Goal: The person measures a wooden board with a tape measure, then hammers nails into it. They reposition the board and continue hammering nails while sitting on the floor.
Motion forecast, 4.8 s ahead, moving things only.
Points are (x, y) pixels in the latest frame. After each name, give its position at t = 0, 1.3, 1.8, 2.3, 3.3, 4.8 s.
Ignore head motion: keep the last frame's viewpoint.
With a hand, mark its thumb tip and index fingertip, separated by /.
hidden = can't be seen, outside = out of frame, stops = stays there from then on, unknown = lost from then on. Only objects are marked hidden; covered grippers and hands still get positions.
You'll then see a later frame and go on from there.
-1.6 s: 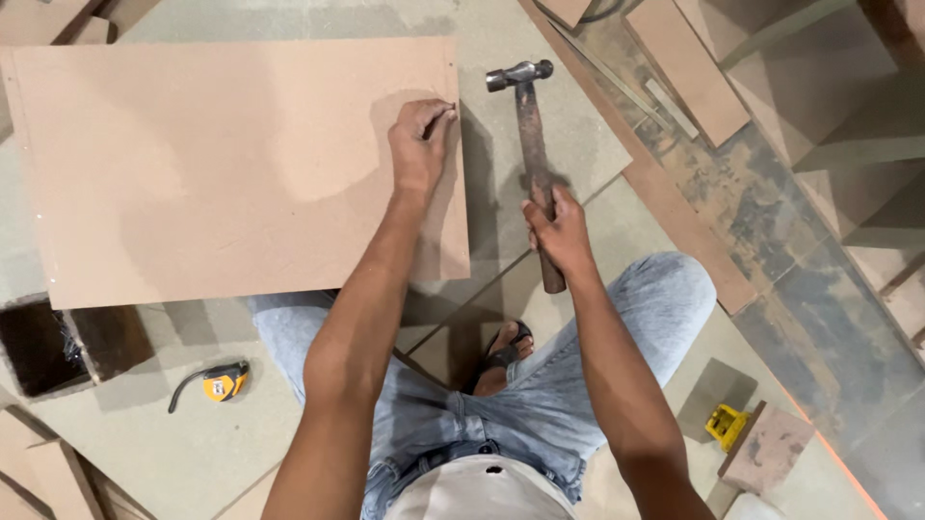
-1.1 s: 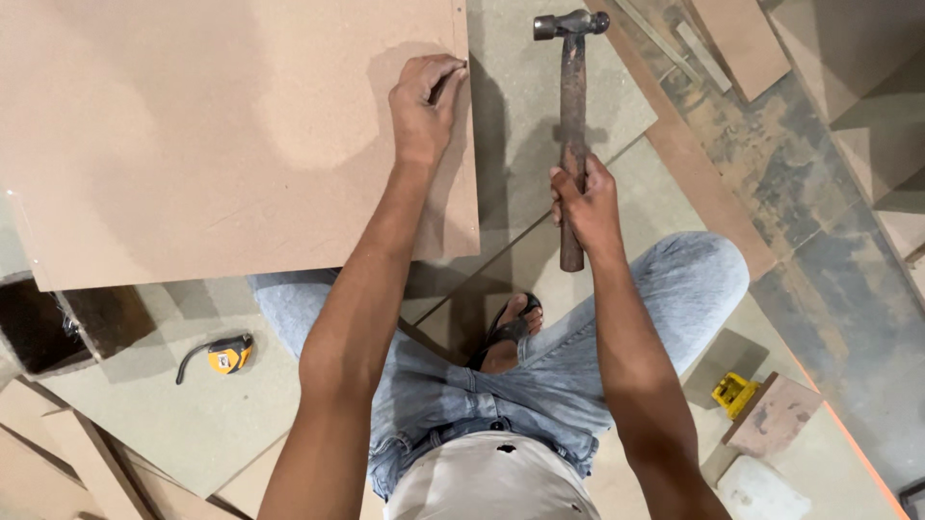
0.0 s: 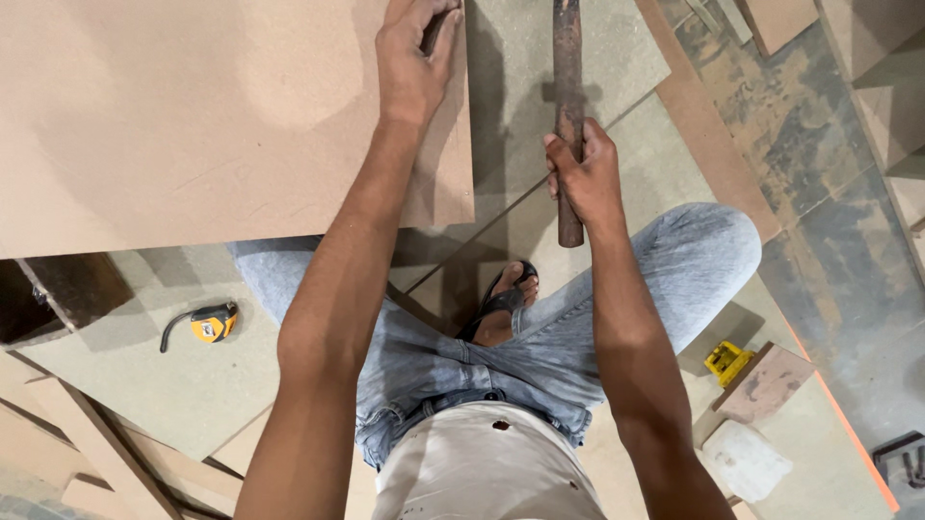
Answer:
ball-peen hammer with wooden handle: (569, 87) (566, 105) (564, 104) (566, 87) (563, 89) (560, 92)
left hand: (454, 12)/(448, 2) (447, 25)/(427, 40) unknown

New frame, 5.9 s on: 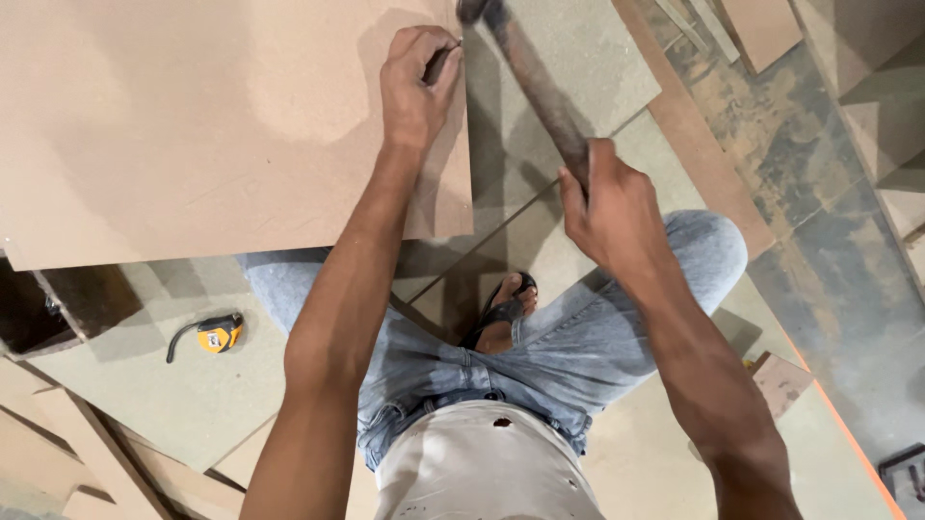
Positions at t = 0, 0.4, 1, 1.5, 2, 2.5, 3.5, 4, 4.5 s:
ball-peen hammer with wooden handle: (543, 98) (539, 97) (570, 94) (579, 103) (539, 117) (519, 113) (584, 71) (662, 147) (511, 116)
small steel nail: (458, 42) (458, 49) (458, 50) (459, 48) (462, 63) (450, 46) (488, 99) stops
left hand: (454, 52)/(447, 43) (456, 56)/(450, 47) (455, 58)/(449, 49) (456, 58)/(450, 48) (455, 63)/(451, 55) (450, 66)/(448, 62) (443, 118)/(439, 111) stops
right hand: (563, 173)/(587, 149) (557, 173)/(581, 152) (575, 190)/(603, 161) (563, 189)/(593, 166) (547, 189)/(574, 164) (542, 182)/(568, 155) (569, 179)/(592, 153) (555, 181)/(566, 175) (538, 178)/(553, 162)

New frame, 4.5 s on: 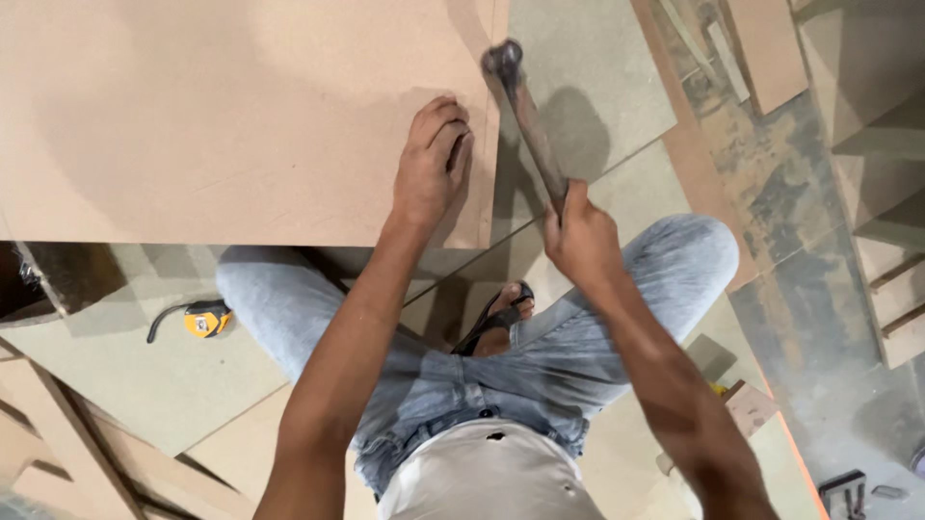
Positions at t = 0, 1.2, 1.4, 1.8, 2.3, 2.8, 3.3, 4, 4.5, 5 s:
ball-peen hammer with wooden handle: (533, 140) (644, 178) (648, 179) (632, 178) (564, 131) (530, 150) (509, 144) (512, 154) (509, 135) (530, 142)
left hand: (466, 135)/(464, 125) (478, 188)/(481, 173) (474, 190)/(475, 175) (471, 199)/(471, 182) (451, 288)/(453, 276) (444, 174)/(447, 143) (440, 181)/(444, 149) stops
right hand: (553, 203)/(570, 189) (608, 240)/(608, 237) (611, 238)/(612, 236) (602, 238)/(602, 234) (555, 179)/(567, 170) (533, 198)/(550, 188) (522, 189)/(539, 180) (525, 194)/(543, 182) (520, 188)/(536, 175) (527, 189)/(543, 178)

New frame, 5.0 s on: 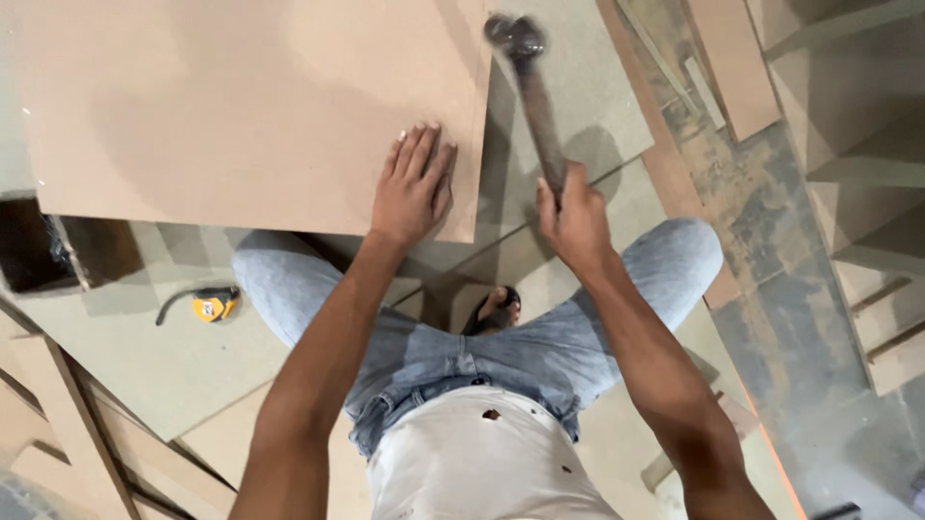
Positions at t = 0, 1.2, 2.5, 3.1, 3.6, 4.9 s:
ball-peen hammer with wooden handle: (541, 127) (490, 127) (470, 115) (570, 125) (590, 146) (584, 151)
small steel nail: hidden hidden hidden (430, 115) (499, 79) (504, 71)
left hand: (438, 173)/(443, 137) (407, 172)/(409, 139) (57, 231)/(54, 241) (418, 132)/(419, 138) (496, 86)/(493, 77) (499, 77)/(498, 69)
right hand: (537, 177)/(554, 167) (487, 160)/(496, 164) (462, 144)/(462, 155) (550, 167)/(552, 180) (572, 179)/(574, 189) (566, 176)/(570, 187)

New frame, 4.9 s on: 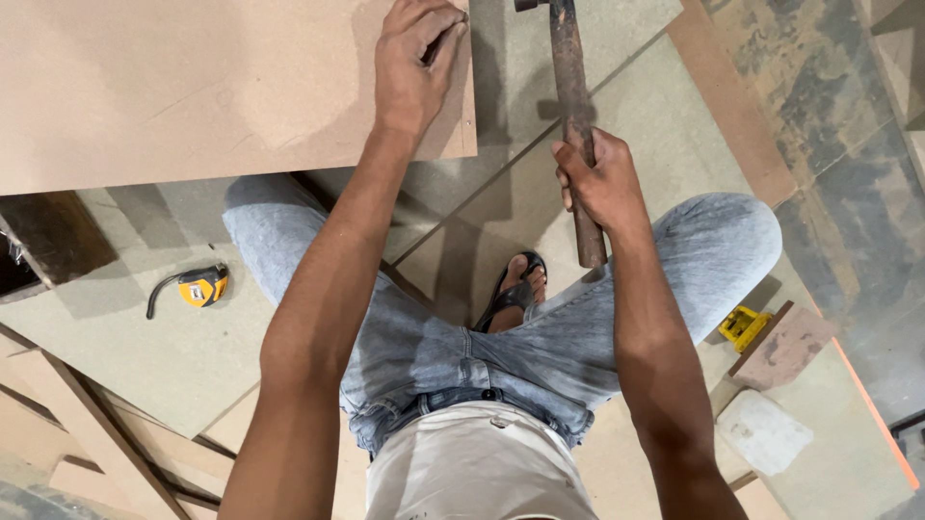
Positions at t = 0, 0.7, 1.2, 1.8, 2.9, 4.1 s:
ball-peen hammer with wooden handle: (575, 113) (565, 114) (565, 108) (584, 90) (544, 98) (522, 91)
right hand: (555, 146)/(561, 158) (547, 150)/(556, 163) (549, 149)/(555, 162) (578, 158)/(601, 129) (553, 171)/(577, 141) (538, 166)/(560, 145)

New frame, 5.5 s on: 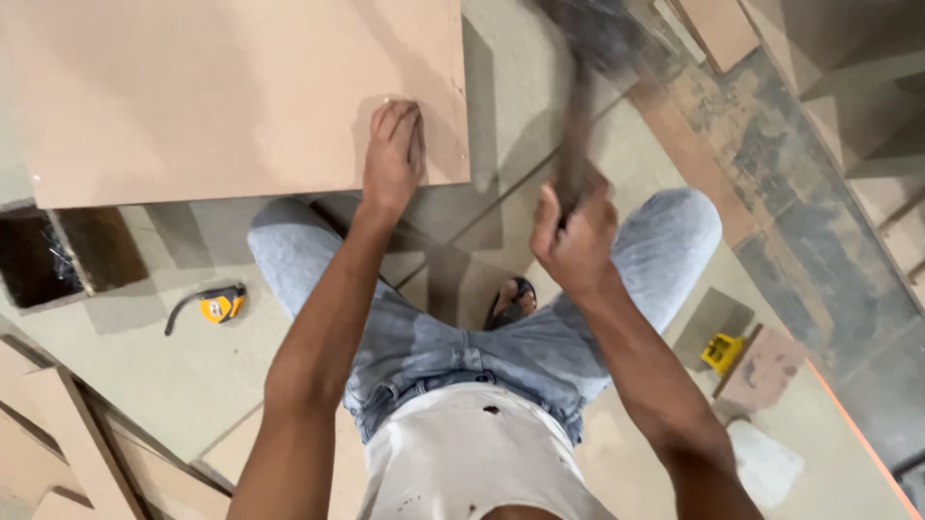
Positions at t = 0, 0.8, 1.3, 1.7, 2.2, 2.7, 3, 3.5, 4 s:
ball-peen hammer with wooden handle: (577, 123) (495, 137) (515, 117) (526, 113) (519, 120) (533, 106) (565, 30) stops
left hand: (414, 131)/(417, 113) (406, 134)/(410, 110) (407, 128)/(410, 105) (407, 124)/(409, 104) (425, 127)/(423, 93) (432, 129)/(436, 88) (438, 135)/(437, 90) (449, 142)/(450, 96) (449, 143)/(451, 95)
right hand: (539, 190)/(549, 182) (519, 181)/(529, 177) (522, 185)/(537, 166) (522, 176)/(544, 158) (512, 155)/(519, 150) (500, 150)/(503, 127) (463, 153)/(451, 129) unknown

